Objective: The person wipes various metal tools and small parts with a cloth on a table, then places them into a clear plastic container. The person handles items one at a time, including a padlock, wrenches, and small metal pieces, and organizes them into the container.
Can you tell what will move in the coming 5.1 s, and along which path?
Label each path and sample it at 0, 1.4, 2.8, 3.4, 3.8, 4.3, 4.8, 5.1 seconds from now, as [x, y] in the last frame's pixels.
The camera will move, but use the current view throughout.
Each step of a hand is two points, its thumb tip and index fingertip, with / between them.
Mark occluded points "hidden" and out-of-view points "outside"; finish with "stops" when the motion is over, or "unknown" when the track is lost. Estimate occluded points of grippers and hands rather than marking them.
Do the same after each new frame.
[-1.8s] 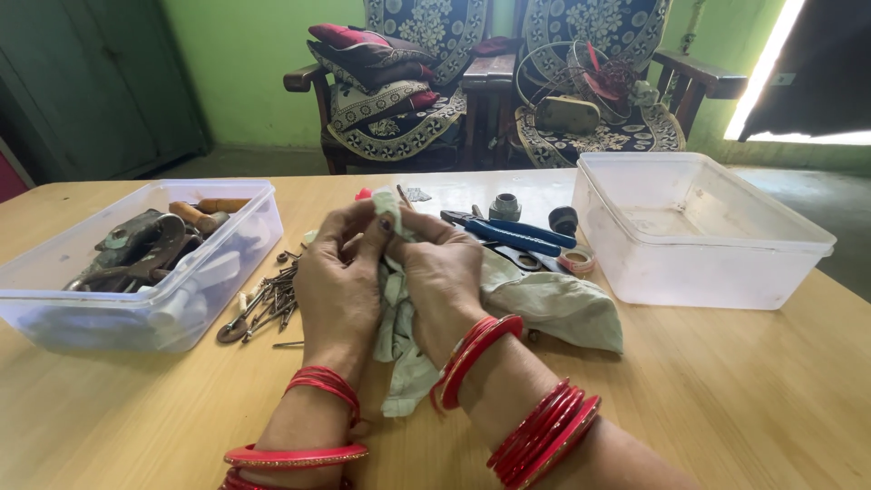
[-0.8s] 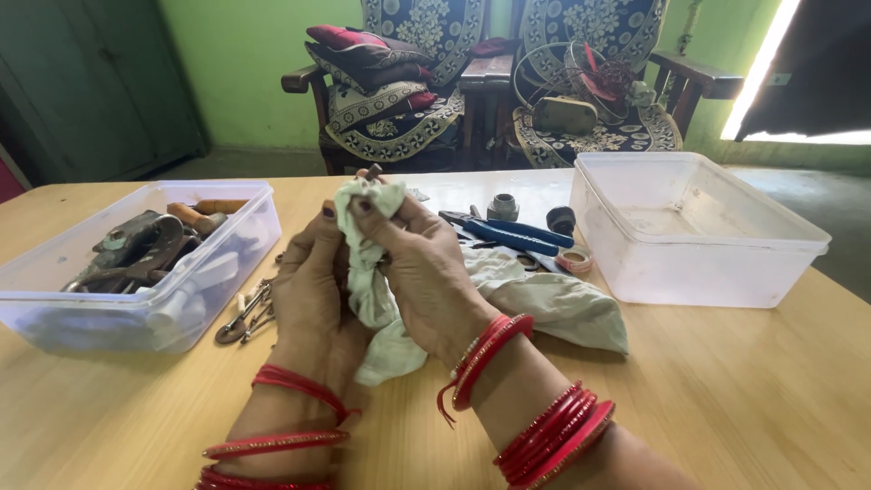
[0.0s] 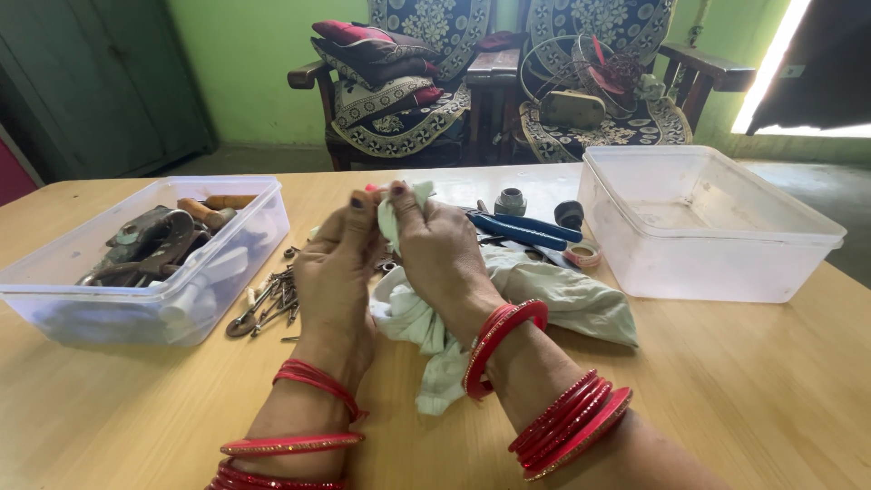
pale green cloth: [449, 302] [496, 300] [427, 163] [524, 249] [546, 234] stops
small dark red metal tool: hidden [110, 222] hidden hidden [85, 280] stops
small bright red plastic piece: [372, 189] [372, 189] [372, 189] [372, 189] [371, 193] [371, 196] [371, 200] [350, 196]
left hand: [356, 195]/[381, 198] [78, 179]/[73, 202] [388, 84]/[372, 52] [445, 206]/[437, 187] [366, 196]/[372, 179] [364, 209]/[367, 166] [369, 211]/[364, 194] [357, 205]/[339, 185]
right hand: [411, 180]/[403, 222] [160, 235]/[143, 203] [385, 86]/[377, 20] [492, 169]/[511, 189] [437, 205]/[425, 189] [397, 209]/[384, 154] [388, 202]/[380, 179] [378, 179]/[389, 171]

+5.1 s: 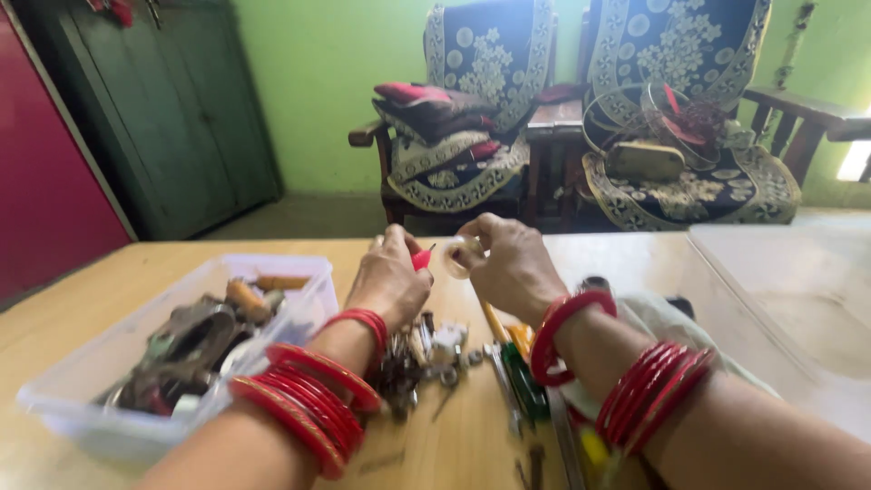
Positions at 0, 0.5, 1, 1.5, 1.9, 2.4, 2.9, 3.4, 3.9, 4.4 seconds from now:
pale green cloth: [646, 327] [646, 327] [612, 343] [519, 355] [511, 392] [522, 421] [538, 410] [506, 439] [482, 424] [482, 424]
small bright red plastic piece: [421, 259] [439, 313] [474, 363] [471, 364] [468, 364] [486, 392] [490, 408] [403, 364] [191, 315] [204, 221]
roll of clear yellowish tape: [460, 257] [506, 319] [475, 314] [483, 302] [490, 291] [509, 309] [528, 326] [436, 275] [247, 244] [291, 271]
left hand: [427, 270]/[409, 247] [488, 281]/[480, 301] [453, 282]/[475, 314] [489, 315]/[507, 297] [459, 294]/[487, 291] [494, 323]/[508, 309] [517, 339]/[530, 329] [390, 280]/[411, 276] [211, 226]/[248, 243] [263, 213]/[230, 208]
right hand: [454, 246]/[464, 234] [508, 291]/[517, 280] [609, 323]/[593, 290] [511, 250]/[493, 260] [544, 236]/[505, 255] [508, 236]/[518, 253] [542, 247]/[530, 268] [469, 282]/[461, 244] [241, 292]/[244, 206] [300, 299]/[309, 249]

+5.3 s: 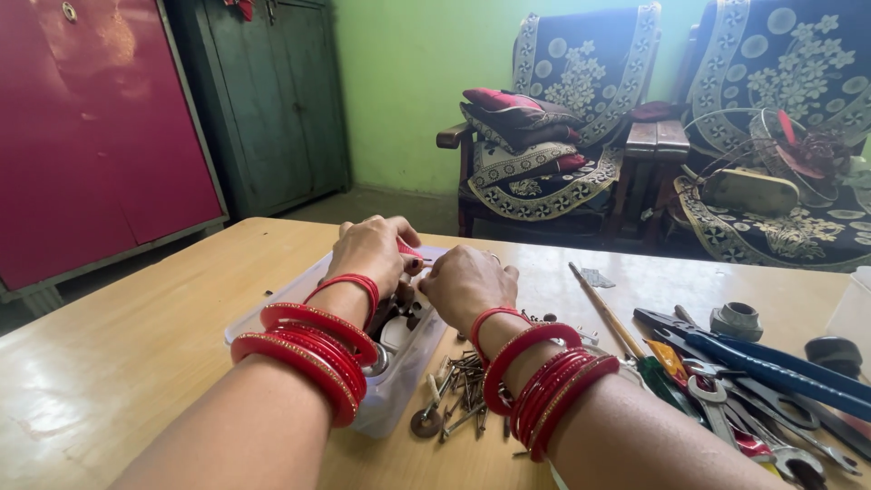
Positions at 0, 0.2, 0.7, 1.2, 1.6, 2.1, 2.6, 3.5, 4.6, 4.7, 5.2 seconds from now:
pale green cloth: [629, 374] [629, 374] [629, 374] [629, 374] [629, 374] [629, 374] [629, 374] [629, 374] outside outside outside
small bright red plastic piece: [407, 249] [412, 269] stops
left hand: [412, 260]/[410, 242] [394, 257]/[390, 236] [417, 241]/[409, 222] [443, 300]/[444, 307] [423, 332]/[437, 310] [426, 337]/[432, 333] [418, 341]/[431, 331] [537, 391]/[534, 383] [548, 336]/[545, 331] [536, 328]/[538, 314] [566, 318]/[563, 300]
right hand: [420, 284]/[432, 297] [422, 282]/[441, 295] [451, 266]/[456, 264] [498, 379]/[519, 350] [476, 364]/[445, 349] [459, 355]/[437, 335] [461, 357]/[452, 360] [568, 403]/[556, 388] [572, 370]/[558, 353] [583, 343]/[569, 351] [608, 313]/[558, 286]

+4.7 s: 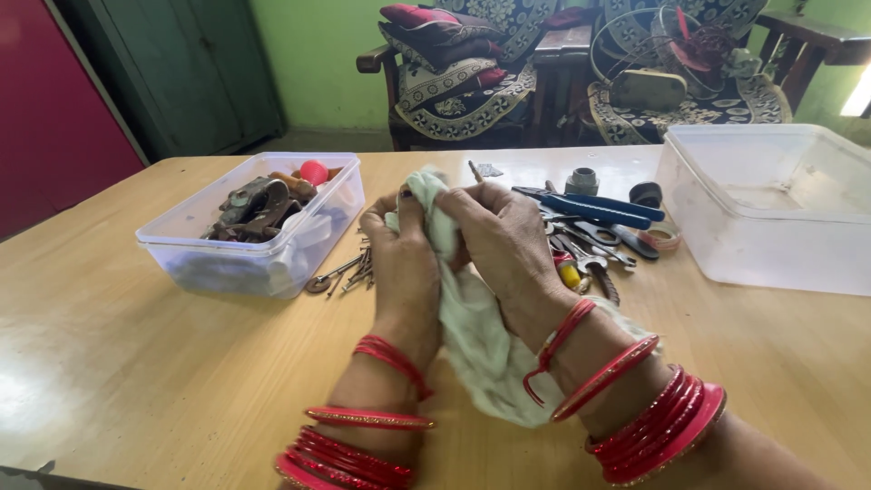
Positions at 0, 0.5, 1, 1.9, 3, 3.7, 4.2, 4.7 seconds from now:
pale green cloth: [476, 333] [520, 382] [504, 389] [485, 324] [419, 332] [419, 332] [419, 332] [453, 310]
bunch of small thin metal parts: hidden hidden hidden [461, 266] [449, 251] [283, 171] [227, 222] hidden
left hand: [408, 195]/[415, 187] [437, 186]/[445, 179] [437, 179]/[466, 186] [435, 246]/[405, 224] [450, 264]/[451, 240] [240, 146]/[243, 145] [194, 195]/[207, 181] [353, 232]/[336, 220]
right hand: [446, 200]/[444, 215] [461, 169]/[430, 160] [450, 167]/[426, 133] [463, 239]/[469, 228] [476, 255]/[465, 240] [309, 179]/[298, 160] [262, 194]/[216, 182] [444, 302]/[404, 235]

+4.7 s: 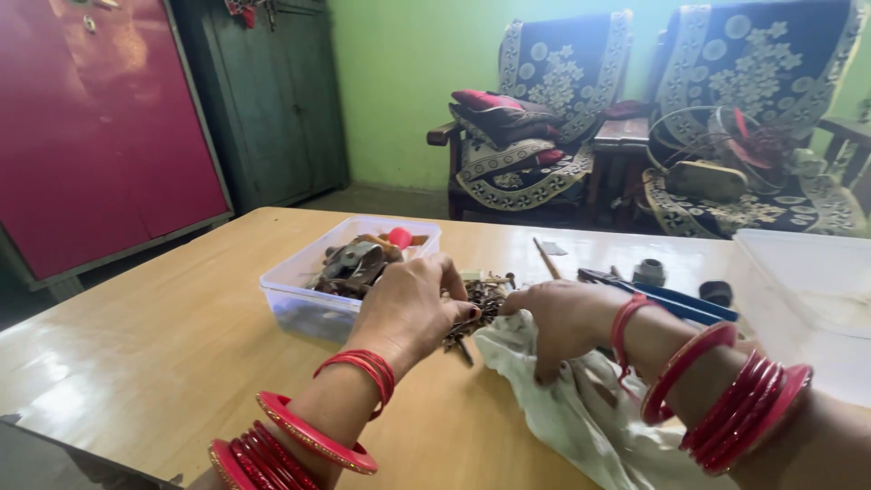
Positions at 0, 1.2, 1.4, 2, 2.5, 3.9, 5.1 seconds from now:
pale green cloth: [578, 402] [728, 293] [803, 315] [753, 338] [706, 338] [696, 357] [704, 391]
large silver open-ended wrench: [635, 362] [635, 362] [635, 362] [628, 367] [644, 270] [616, 274] [658, 277]
left hand: [472, 312]/[455, 298] [623, 279]/[599, 233] [619, 327]/[598, 316] [617, 322]/[603, 327] [618, 299]/[616, 287] [574, 227]/[598, 222] [653, 251]/[659, 258]
right hand: [541, 385]/[501, 314] [656, 231]/[647, 204] [704, 265]/[695, 240] [709, 264]/[728, 250] [634, 267]/[625, 252] [627, 284]/[615, 290] [668, 247]/[640, 279]

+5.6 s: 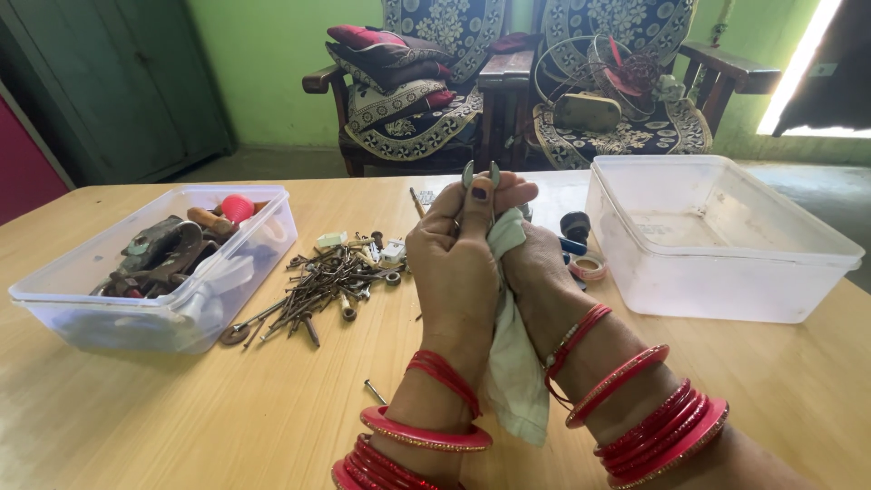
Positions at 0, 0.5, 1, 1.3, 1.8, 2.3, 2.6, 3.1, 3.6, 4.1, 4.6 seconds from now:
pale green cloth: [513, 340] [510, 329] [653, 375] stops
large silver open-ended wrench: [486, 211] [434, 210] [620, 122] [660, 175] hidden hidden hidden hidden hidden hidden hidden
clear whitish plastic container: [714, 237] [714, 237] [714, 237] [714, 237] [714, 237] [714, 237] [708, 245] [699, 245] [735, 205] [599, 152] [723, 178]
left hand: [480, 183]/[512, 181] [390, 150]/[428, 147] [597, 54]/[612, 42] [628, 200]/[611, 168] [627, 217]/[620, 192] [620, 216]/[605, 196] [604, 220]/[602, 201] [596, 227]/[584, 211] [583, 194]/[570, 188] [475, 187]/[468, 169] [595, 235]/[567, 171]
right hand: [501, 215]/[484, 232] [508, 195]/[490, 230] [622, 150]/[612, 154] [656, 181]/[658, 184] [616, 250]/[636, 247] [621, 231]/[615, 225] [634, 252]/[615, 243] [655, 304]/[603, 261] [661, 244]/[616, 221] [543, 192]/[512, 170] [654, 223]/[623, 204]

